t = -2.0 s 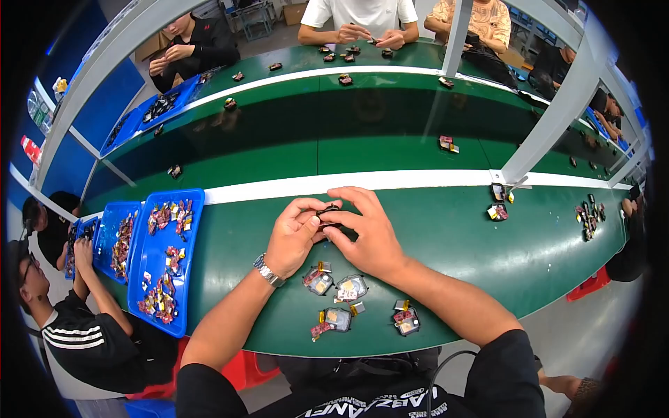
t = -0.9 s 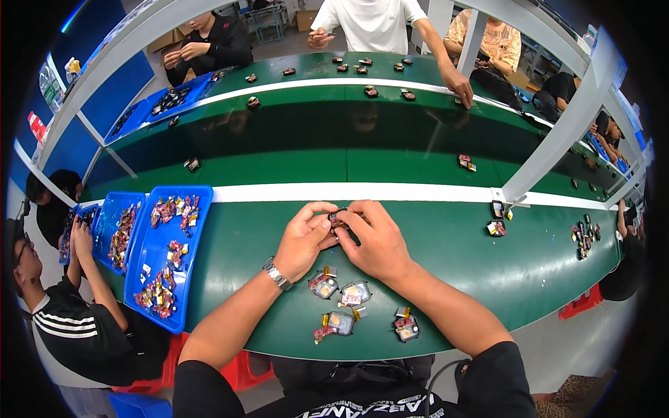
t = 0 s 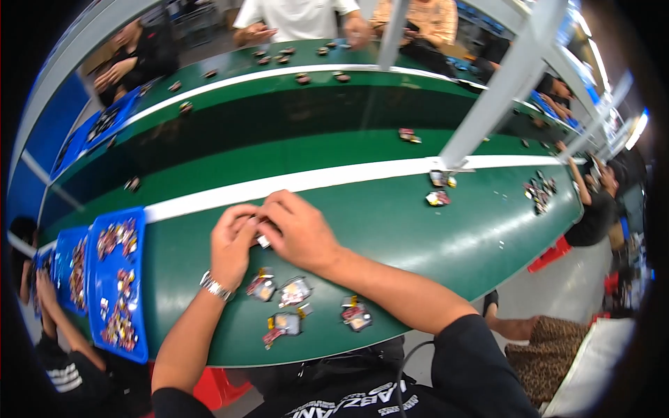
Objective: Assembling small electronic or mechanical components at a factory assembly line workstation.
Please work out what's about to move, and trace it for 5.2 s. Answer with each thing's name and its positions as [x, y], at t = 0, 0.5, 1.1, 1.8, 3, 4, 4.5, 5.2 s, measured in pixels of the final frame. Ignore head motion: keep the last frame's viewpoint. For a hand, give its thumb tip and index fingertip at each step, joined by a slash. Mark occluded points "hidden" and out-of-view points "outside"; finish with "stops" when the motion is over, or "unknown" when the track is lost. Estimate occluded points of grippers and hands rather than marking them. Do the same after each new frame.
black casing with red circuit board: [260, 230] [277, 155] [359, 135] stops
black casing with red circuit board: [132, 184] [132, 184] [163, 201] [233, 234] [254, 225] [259, 230] [259, 231] [264, 224]
left hand: [254, 220]/[257, 211] [234, 211]/[230, 195] [153, 174]/[140, 173] [271, 228]/[266, 180] [269, 229]/[270, 203] [265, 226]/[266, 223] [268, 226]/[269, 211] [255, 224]/[259, 213]
right hand: [265, 224]/[265, 217] [292, 141]/[293, 139] [314, 192]/[309, 178] [291, 217]/[275, 207] [278, 230]/[281, 224] [277, 232]/[277, 225] [279, 237]/[275, 230] [275, 236]/[271, 228]

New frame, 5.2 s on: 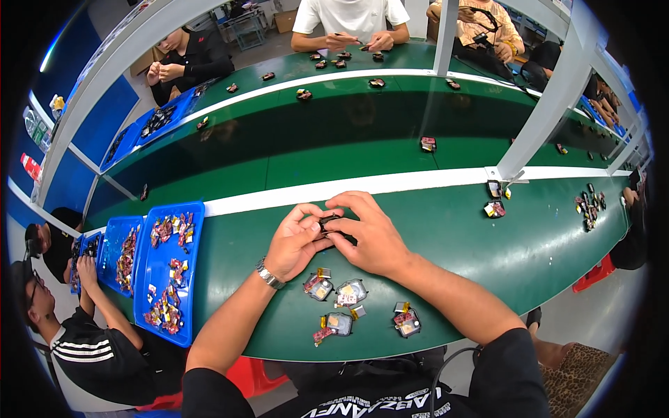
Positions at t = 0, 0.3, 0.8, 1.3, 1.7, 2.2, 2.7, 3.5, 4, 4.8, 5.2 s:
black casing with red circuit board: [329, 225] [330, 223] [331, 223] [335, 223] [336, 223] [335, 221] [327, 223] [317, 226] [328, 189] [352, 160] [352, 160]
black casing with red circuit board: [144, 192] [144, 192] [144, 192] [144, 192] [144, 192] [144, 192] [144, 192] [144, 192] [144, 192] [194, 159] [253, 241]
left hand: [316, 224]/[321, 213] [315, 223]/[320, 213] [315, 223]/[317, 214] [314, 223]/[316, 213] [315, 225]/[315, 214] [314, 225]/[316, 214] [316, 220]/[317, 210] [325, 221]/[326, 212] [308, 200]/[307, 191] [200, 166]/[192, 156] [337, 229]/[340, 192]
right hand: [335, 236]/[333, 229] [335, 236]/[329, 228] [333, 237]/[325, 227] [332, 235]/[327, 226] [334, 234]/[330, 226] [334, 233]/[328, 226] [336, 226]/[333, 217] [335, 227]/[337, 219] [347, 174]/[348, 170] [366, 205]/[362, 191] [353, 212]/[345, 199]

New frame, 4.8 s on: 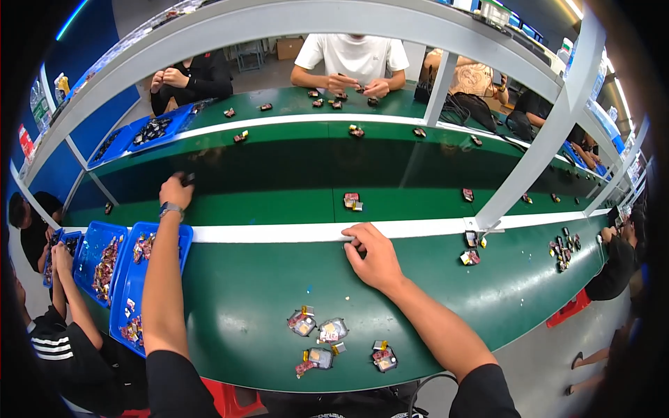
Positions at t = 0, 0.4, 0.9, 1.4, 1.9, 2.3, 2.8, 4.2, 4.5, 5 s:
black casing with red circuit board: [186, 180] [291, 272] [296, 275] [299, 271] [309, 272] [316, 270] [328, 267] [335, 265] stops
left hand: [190, 186]/[183, 175] [322, 268]/[327, 233] [318, 259]/[326, 239] [316, 255]/[325, 241] [318, 261]/[326, 244] [318, 267]/[326, 244] [313, 265]/[324, 247] [309, 263]/[319, 249] stops
right hand: [350, 247]/[347, 234] [338, 253]/[333, 241] [328, 262]/[327, 246] [334, 267]/[325, 255] [333, 269]/[330, 262] [329, 267]/[328, 263] [326, 269]/[325, 263] stops

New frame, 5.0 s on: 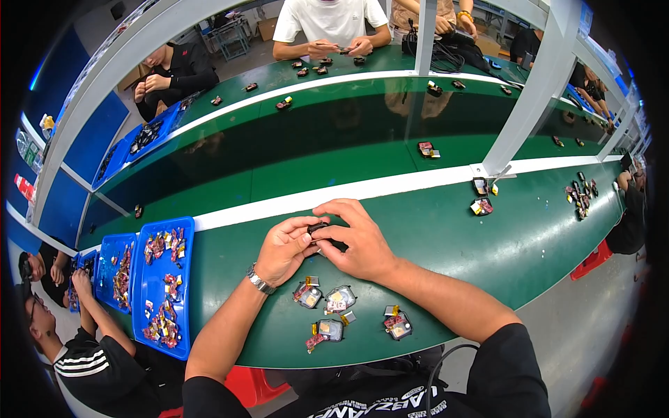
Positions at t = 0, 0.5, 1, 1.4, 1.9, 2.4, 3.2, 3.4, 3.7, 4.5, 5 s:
black casing with red circuit board: [318, 231] [317, 231] [318, 227] [311, 227] [304, 231] [305, 232] [309, 234] [289, 181] [270, 166] [267, 173] [267, 173]
black casing with white label and circuit board: [340, 300] [340, 300] [340, 300] [340, 300] [340, 300] [340, 300] [340, 300] [340, 300] [340, 300] [322, 257] [319, 242]
left hand: [308, 234]/[318, 219] [308, 236]/[316, 220] [310, 234]/[317, 217] [308, 230]/[313, 214] [316, 228]/[323, 212] [318, 229]/[325, 214] [313, 220]/[317, 210] [282, 173]/[282, 166] [264, 161]/[264, 154] [321, 241]/[330, 232] [316, 239]/[323, 223]
right hand: [325, 242]/[320, 235] [323, 241]/[319, 234] [324, 241]/[318, 233] [324, 234]/[321, 226] [329, 227]/[326, 221] [328, 234]/[326, 224] [331, 234]/[326, 223] [350, 214]/[345, 204] [348, 225]/[344, 219] [341, 263]/[322, 239] [332, 254]/[323, 241]

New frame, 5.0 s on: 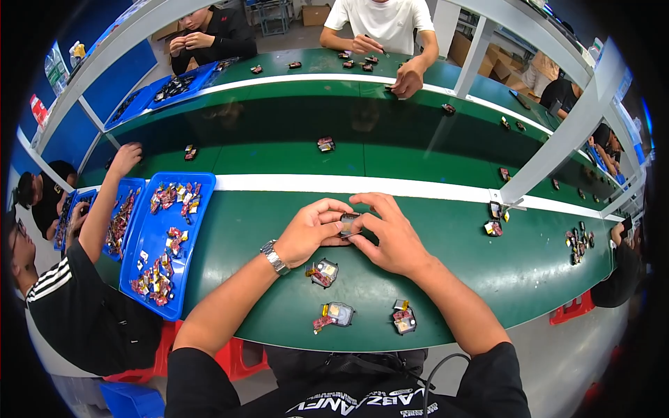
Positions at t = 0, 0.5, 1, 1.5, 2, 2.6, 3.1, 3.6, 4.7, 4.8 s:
black casing with white label and circuit board: [350, 225] [352, 222] [354, 223] [354, 220] [354, 229] [356, 217] [359, 216] stops
left hand: [342, 222]/[351, 209] [344, 228]/[353, 209] [340, 224]/[346, 212] [342, 227]/[345, 219] [343, 223]/[345, 215] [339, 220]/[345, 208] [339, 220]/[344, 210] [334, 220]/[338, 211] stops

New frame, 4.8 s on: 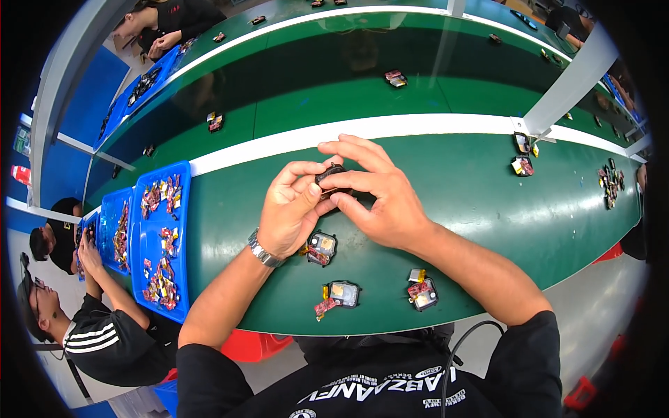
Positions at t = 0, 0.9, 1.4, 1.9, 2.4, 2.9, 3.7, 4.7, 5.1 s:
black casing with white label and circuit board: [331, 181] [325, 179] [329, 183] [343, 97] [318, 97] stops
black casing with red circuit board: [214, 121] [214, 121] [214, 121] [214, 121] [214, 121] [206, 121] [262, 215] [273, 193] [286, 194]
left hand: [313, 185]/[317, 168] [318, 177]/[326, 162] [328, 175]/[330, 165] [303, 159]/[305, 146] [319, 165]/[325, 158] [263, 144]/[261, 138] [329, 176]/[335, 151] [327, 182]/[329, 153] [329, 186]/[334, 157]
right hand: [339, 198]/[328, 187] [345, 184]/[345, 175] [342, 177]/[342, 165] [348, 94]/[355, 87] [338, 80]/[340, 72] [271, 120]/[267, 88] [347, 159]/[346, 152] [346, 182]/[339, 172] [347, 185]/[343, 178]

